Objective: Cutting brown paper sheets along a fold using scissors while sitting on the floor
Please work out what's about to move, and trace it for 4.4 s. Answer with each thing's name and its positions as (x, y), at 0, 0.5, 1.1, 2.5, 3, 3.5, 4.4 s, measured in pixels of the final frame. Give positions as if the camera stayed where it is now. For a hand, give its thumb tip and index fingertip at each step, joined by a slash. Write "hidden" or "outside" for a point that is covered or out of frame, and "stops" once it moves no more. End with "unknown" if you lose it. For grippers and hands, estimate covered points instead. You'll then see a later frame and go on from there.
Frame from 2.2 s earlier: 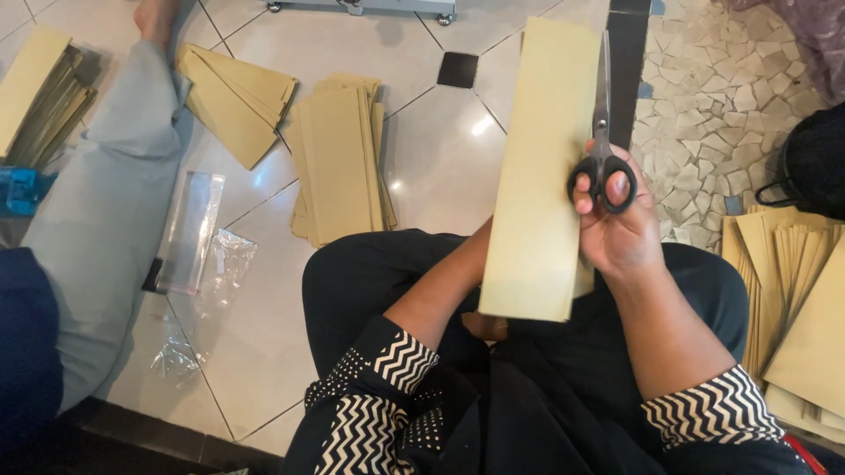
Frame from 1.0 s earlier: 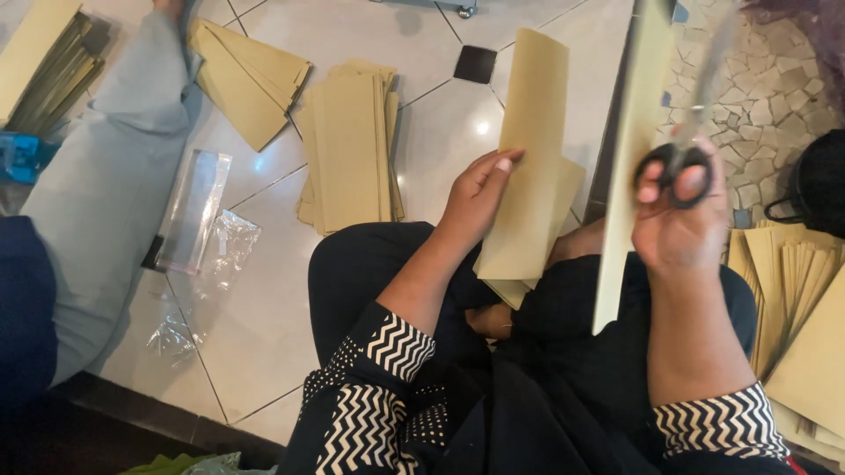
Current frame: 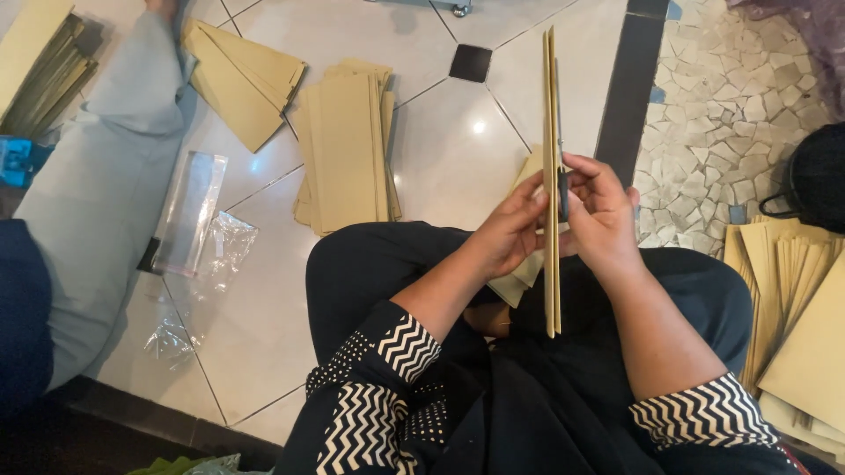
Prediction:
black-handled scissors: (561, 165) (582, 181) (530, 236) (522, 220) (521, 213) (522, 207) (521, 197)
bunch of folded brown paper sheets: (551, 178) (453, 125) (382, 112) (395, 109) (400, 102) (403, 97) (417, 104)
left hand: (546, 194)/(552, 168) (439, 133)/(434, 118) (361, 118)/(361, 96) (386, 122)/(364, 87) (399, 122)/(371, 86) (406, 124)/(374, 87) (422, 128)/(398, 93)
right hand: (564, 191)/(572, 154) (600, 222)/(587, 178) (573, 278)/(536, 239) (555, 262)/(527, 224) (553, 254)/(522, 218) (550, 242)/(523, 209) (540, 237)/(525, 205)

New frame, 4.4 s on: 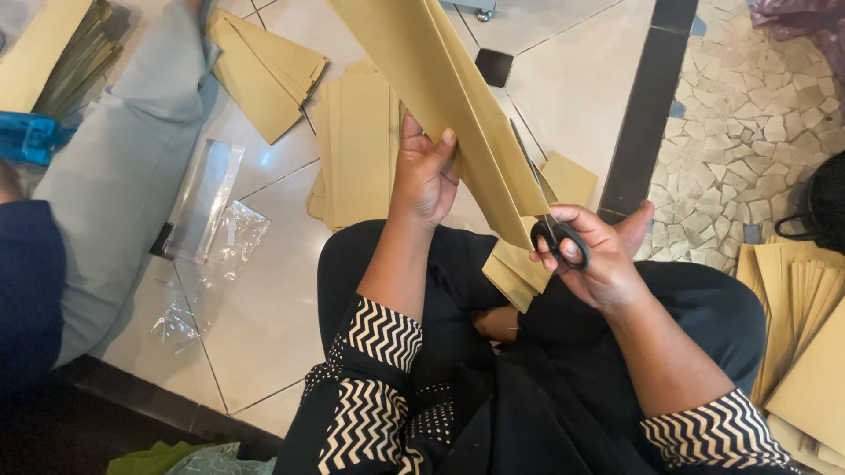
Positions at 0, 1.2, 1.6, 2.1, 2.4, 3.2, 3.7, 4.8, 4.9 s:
black-handled scissors: (544, 205) (555, 194) (563, 192) (573, 190) (579, 185) (594, 174) (606, 167) (621, 161) (621, 159)
bunch of folded brown paper sheets: (446, 106) (484, 118) (494, 119) (511, 129) (519, 130) (543, 145) (555, 155) (565, 164) (564, 165)
left hand: (449, 130)/(428, 93) (487, 150)/(470, 112) (497, 158)/(484, 121) (515, 170)/(505, 133) (522, 174)/(513, 136) (542, 189)/(534, 146) (550, 198)/(543, 154) (557, 205)/(552, 169) (559, 205)/(555, 171)
right hand: (561, 245)/(547, 213) (568, 232)/(553, 198) (570, 224)/(557, 192) (577, 224)/(569, 195) (580, 220)/(574, 192) (603, 211)/(597, 186) (615, 204)/(608, 178) (623, 205)/(619, 179) (621, 203)/(619, 177)

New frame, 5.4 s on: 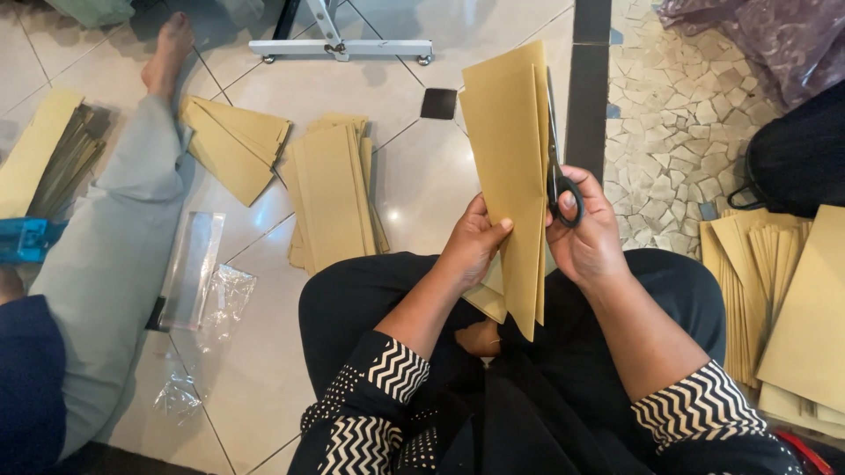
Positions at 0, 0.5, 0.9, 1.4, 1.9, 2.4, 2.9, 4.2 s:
black-handled scissors: (554, 158) (578, 142) (584, 139) (588, 142) (556, 158) (510, 237) (492, 230) (496, 220)
bunch of folded brown paper sheets: (511, 185) (528, 194) (533, 198) (522, 186) (466, 160) (336, 145) (348, 137) (368, 129)
left hand: (514, 221)/(506, 189) (522, 231)/(517, 198) (525, 233)/(520, 196) (510, 220)/(501, 187) (459, 187)/(450, 169) (342, 159)/(335, 158) (357, 160)/(342, 152) (390, 163)/(359, 137)
right hand: (562, 195)/(560, 173) (586, 179)/(578, 157) (593, 176)/(585, 156) (583, 178)/(592, 151) (557, 193)/(563, 164) (551, 265)/(514, 239) (524, 260)/(499, 234) (523, 247)/(502, 223)

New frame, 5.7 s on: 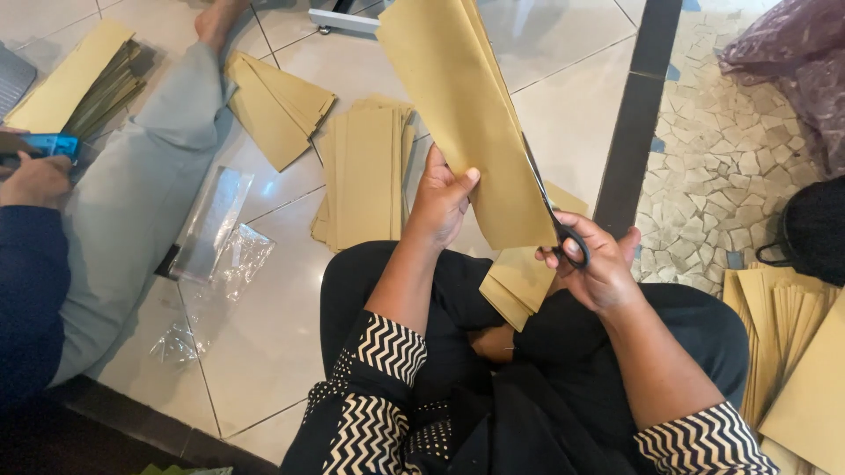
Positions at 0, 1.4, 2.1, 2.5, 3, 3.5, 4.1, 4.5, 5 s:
black-handled scissors: (549, 211) (570, 199) (588, 189) (593, 184) (610, 177) (619, 173) (630, 172) (632, 166) (646, 166)
bunch of folded brown paper sheets: (470, 125) (532, 149) (549, 166) (553, 174) (566, 184) (571, 194) (576, 201) (574, 206) (581, 220)
left hand: (477, 170)/(456, 130) (521, 204)/(510, 158) (534, 220)/(527, 175) (540, 225)/(534, 179) (548, 236)/(546, 188) (549, 241)/(546, 193) (552, 246)/(551, 197) (549, 249)/(550, 201) (555, 255)/(557, 207)
right hand: (564, 243)/(556, 217) (580, 230)/(571, 208) (597, 219)/(589, 198) (604, 217)/(599, 198) (613, 216)/(609, 193) (621, 211)/(617, 190) (634, 205)/(627, 183) (635, 202)/(629, 181) (627, 200)/(646, 177)

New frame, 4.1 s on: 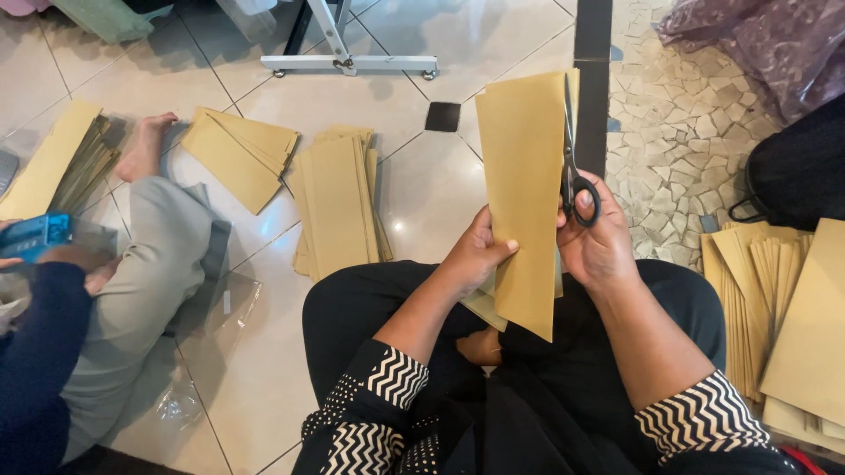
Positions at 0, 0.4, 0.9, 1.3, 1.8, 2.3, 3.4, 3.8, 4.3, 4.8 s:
black-handled scissors: (570, 161) (571, 155) (584, 153) (646, 157) (624, 158) (625, 155) (521, 198) (536, 181) (519, 188) (527, 198)
bunch of folded brown paper sheets: (526, 198) (529, 203) (540, 216) (457, 161) (339, 209) (324, 223) stops
folded brown paper sheet: (487, 290) (487, 290) (487, 290) (487, 290) (487, 290) (512, 260) (465, 279) (433, 295) (335, 397) (323, 252)
folded brown paper sheet: (483, 311) (483, 311) (483, 311) (483, 311) (483, 311) (483, 311) (516, 264) (531, 273) (510, 221) (490, 174)
left hand: (517, 244)/(508, 197) (515, 247)/(508, 200) (522, 252)/(516, 205) (456, 197)/(445, 160) (336, 226)/(303, 202) (518, 257)/(505, 210) (485, 216)/(479, 206) (472, 206)/(475, 192) (462, 208)/(509, 198) (383, 182)/(423, 167)
right hand: (579, 192)/(570, 172) (580, 190)/(572, 170) (573, 189)/(587, 164) (640, 181)/(653, 167) (622, 181)/(632, 166) (622, 175)/(628, 163) (521, 207)/(525, 196) (540, 205)/(542, 182) (532, 213)/(527, 193) (537, 228)/(534, 201)

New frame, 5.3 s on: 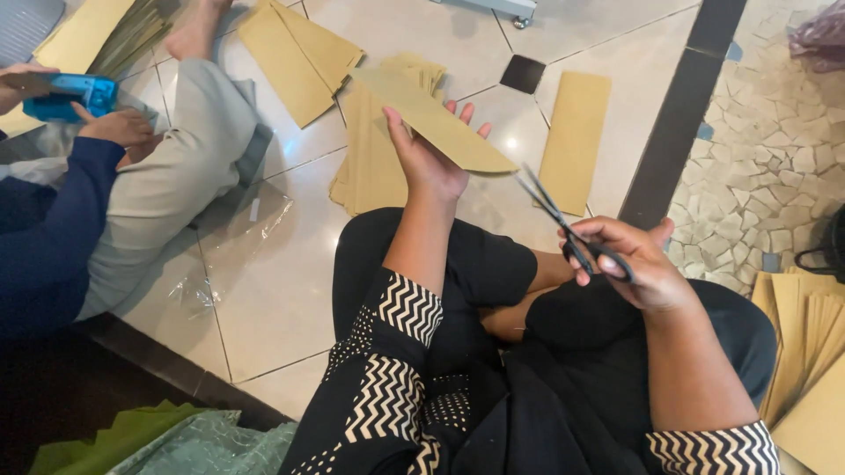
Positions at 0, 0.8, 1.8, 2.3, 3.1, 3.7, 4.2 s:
black-handled scissors: (568, 231) (567, 220) (571, 190) (594, 196) (595, 200) (607, 190) (614, 183)
folded brown paper sheet: (433, 121) (431, 119) (496, 67) (496, 62) (511, 64) (537, 70) (548, 76)
left hand: (383, 108)/(422, 103) (380, 111)/(422, 102) (505, 135)/(485, 109) (519, 140)/(503, 108) (524, 144)/(508, 103) (541, 163)/(529, 118) (548, 172)/(540, 124)
right hand: (604, 265)/(571, 234) (602, 249)/(571, 227) (569, 227)/(577, 192) (618, 236)/(588, 202) (620, 238)/(596, 206) (628, 231)/(609, 200) (627, 221)/(614, 185)

